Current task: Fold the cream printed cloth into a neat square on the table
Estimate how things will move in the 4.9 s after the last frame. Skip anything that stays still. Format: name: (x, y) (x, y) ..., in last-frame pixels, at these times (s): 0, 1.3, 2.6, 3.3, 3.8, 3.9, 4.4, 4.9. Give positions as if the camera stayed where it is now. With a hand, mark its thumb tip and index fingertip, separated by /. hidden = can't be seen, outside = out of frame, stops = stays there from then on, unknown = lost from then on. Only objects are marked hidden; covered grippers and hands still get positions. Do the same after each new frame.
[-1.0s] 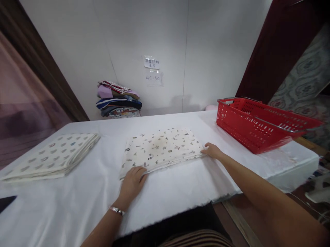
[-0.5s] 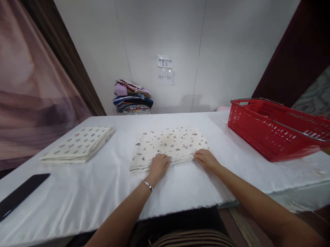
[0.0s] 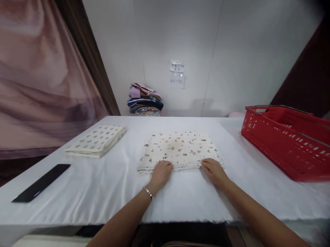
left hand: (174, 168)/(175, 168) (156, 149)/(151, 143) (160, 138)/(154, 134) (159, 137)/(153, 132) unknown
right hand: (201, 166)/(198, 164) (198, 149)/(200, 142) (175, 139)/(176, 134) (198, 142)/(200, 137) (213, 150)/(213, 147) (221, 151)/(219, 149) (226, 159)/(227, 165) (222, 159)/(226, 164)

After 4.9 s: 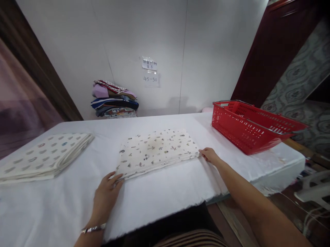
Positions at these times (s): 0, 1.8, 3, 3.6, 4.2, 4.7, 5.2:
left hand: (122, 179)/(122, 175) (119, 178)/(121, 176) (119, 178)/(121, 176) (119, 180)/(121, 176) (113, 185)/(118, 179) stops

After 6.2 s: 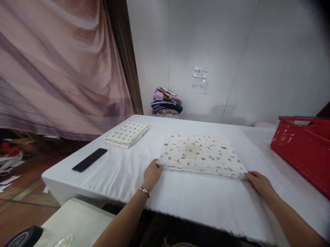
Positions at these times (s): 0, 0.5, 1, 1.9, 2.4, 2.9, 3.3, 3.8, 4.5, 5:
left hand: (160, 166)/(159, 160) (159, 166)/(158, 160) (176, 166)/(178, 161) (206, 169)/(208, 169) (206, 168)/(207, 169) (204, 168)/(207, 168) (202, 169)/(206, 169) (208, 171)/(208, 170) (210, 170)/(212, 170) (210, 168)/(214, 167)
right hand: (244, 173)/(245, 175) (246, 174)/(245, 172) (245, 172)/(244, 172) (235, 172)/(231, 170) (235, 173)/(231, 171) (236, 174)/(231, 171) (238, 176)/(233, 174) (236, 175)/(233, 175) (236, 174)/(232, 174) (238, 176)/(230, 167)

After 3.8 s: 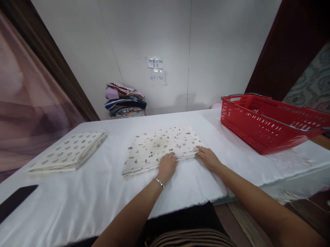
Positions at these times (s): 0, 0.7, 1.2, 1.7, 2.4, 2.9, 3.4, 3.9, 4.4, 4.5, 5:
left hand: (176, 162)/(177, 161) (178, 160)/(180, 159) (178, 158)/(181, 155) (177, 159)/(180, 159) (182, 158)/(184, 160) (182, 157)/(184, 157) (181, 156)/(183, 158) (187, 158)/(189, 157) (195, 156)/(195, 157) (194, 157)/(195, 157) (191, 157)/(193, 156)
right hand: (199, 155)/(197, 157) (199, 155)/(197, 156) (201, 156)/(194, 151) (201, 154)/(195, 152) (201, 151)/(198, 151) (202, 155)/(197, 151) (202, 152)/(195, 148) (204, 151)/(199, 149) (206, 152)/(199, 149) (207, 153)/(200, 148) (208, 149)/(208, 151)

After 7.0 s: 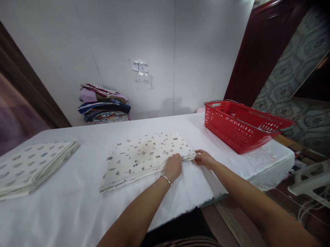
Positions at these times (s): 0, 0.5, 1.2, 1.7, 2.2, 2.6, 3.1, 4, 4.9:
left hand: (179, 163)/(182, 162) (191, 158)/(192, 154) (190, 158)/(191, 157) (191, 157)/(191, 156) (188, 159)/(190, 158) (174, 163)/(178, 161) (168, 166)/(171, 166) (163, 172)/(165, 169) (149, 173)/(152, 173)
right hand: (193, 157)/(194, 153) (194, 157)/(194, 152) (193, 150)/(193, 152) (194, 148)/(193, 152) (192, 152)/(192, 151) (193, 153)/(193, 152) stops

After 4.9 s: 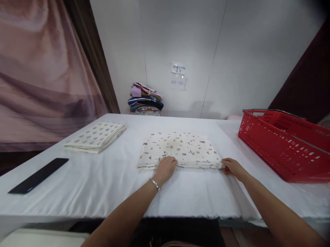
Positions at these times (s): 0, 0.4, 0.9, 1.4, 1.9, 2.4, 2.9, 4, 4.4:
left hand: (174, 164)/(176, 165) (175, 163)/(176, 164) (173, 164)/(176, 164) (176, 167)/(176, 168) (178, 166)/(177, 169) (177, 168)/(177, 172) (176, 172)/(178, 172) (185, 166)/(189, 164) (194, 166)/(197, 163)

